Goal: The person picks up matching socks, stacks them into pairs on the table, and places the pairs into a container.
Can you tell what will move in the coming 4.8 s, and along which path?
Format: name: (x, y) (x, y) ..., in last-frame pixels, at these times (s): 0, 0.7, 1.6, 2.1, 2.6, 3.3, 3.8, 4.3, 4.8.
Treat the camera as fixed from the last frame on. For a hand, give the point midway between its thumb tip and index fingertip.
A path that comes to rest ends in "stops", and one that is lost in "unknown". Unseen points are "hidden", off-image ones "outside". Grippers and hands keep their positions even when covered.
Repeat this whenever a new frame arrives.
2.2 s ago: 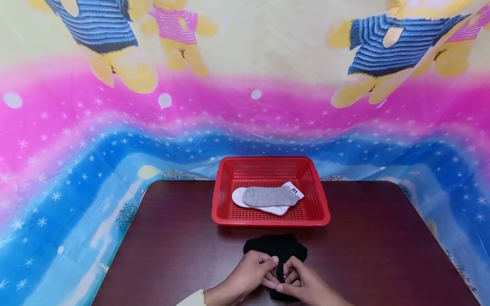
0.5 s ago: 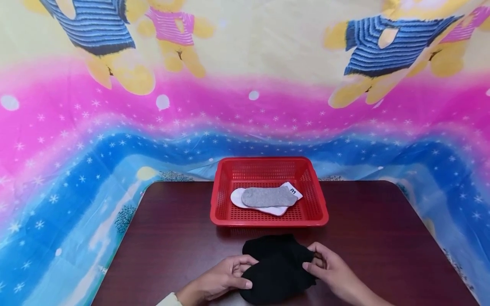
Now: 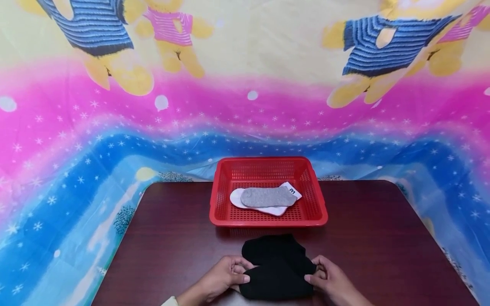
left hand: (256, 278) (253, 281) (258, 282) (258, 296) (258, 293) (260, 278) (258, 285) (254, 281) (258, 287)
right hand: (310, 275) (310, 283) (298, 291) (299, 297) (299, 296) (303, 279) stops

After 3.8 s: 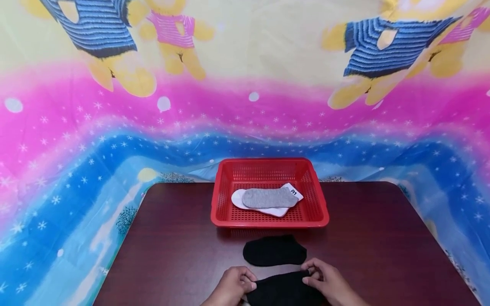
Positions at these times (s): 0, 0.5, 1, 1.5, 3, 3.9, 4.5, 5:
black ankle sock: (282, 290) (281, 290) (281, 290) (281, 289) (274, 254) stops
left hand: (259, 286) (255, 282) (259, 288) (258, 286) (251, 249) stops
right hand: (306, 276) (305, 281) (304, 279) (306, 281) (296, 242) (298, 244) stops

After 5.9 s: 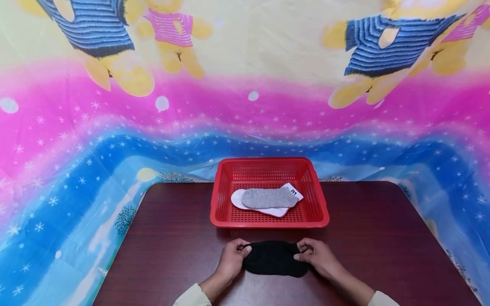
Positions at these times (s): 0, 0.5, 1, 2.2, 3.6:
black ankle sock: (274, 258) (274, 261) (274, 265) (268, 202) (269, 199)
black ankle sock: (274, 257) (274, 259) (274, 263) (268, 202) (269, 199)
left hand: (254, 249) (252, 251) (251, 255) (241, 192) (245, 195)
right hand: (298, 254) (299, 257) (304, 261) (301, 197) (293, 194)

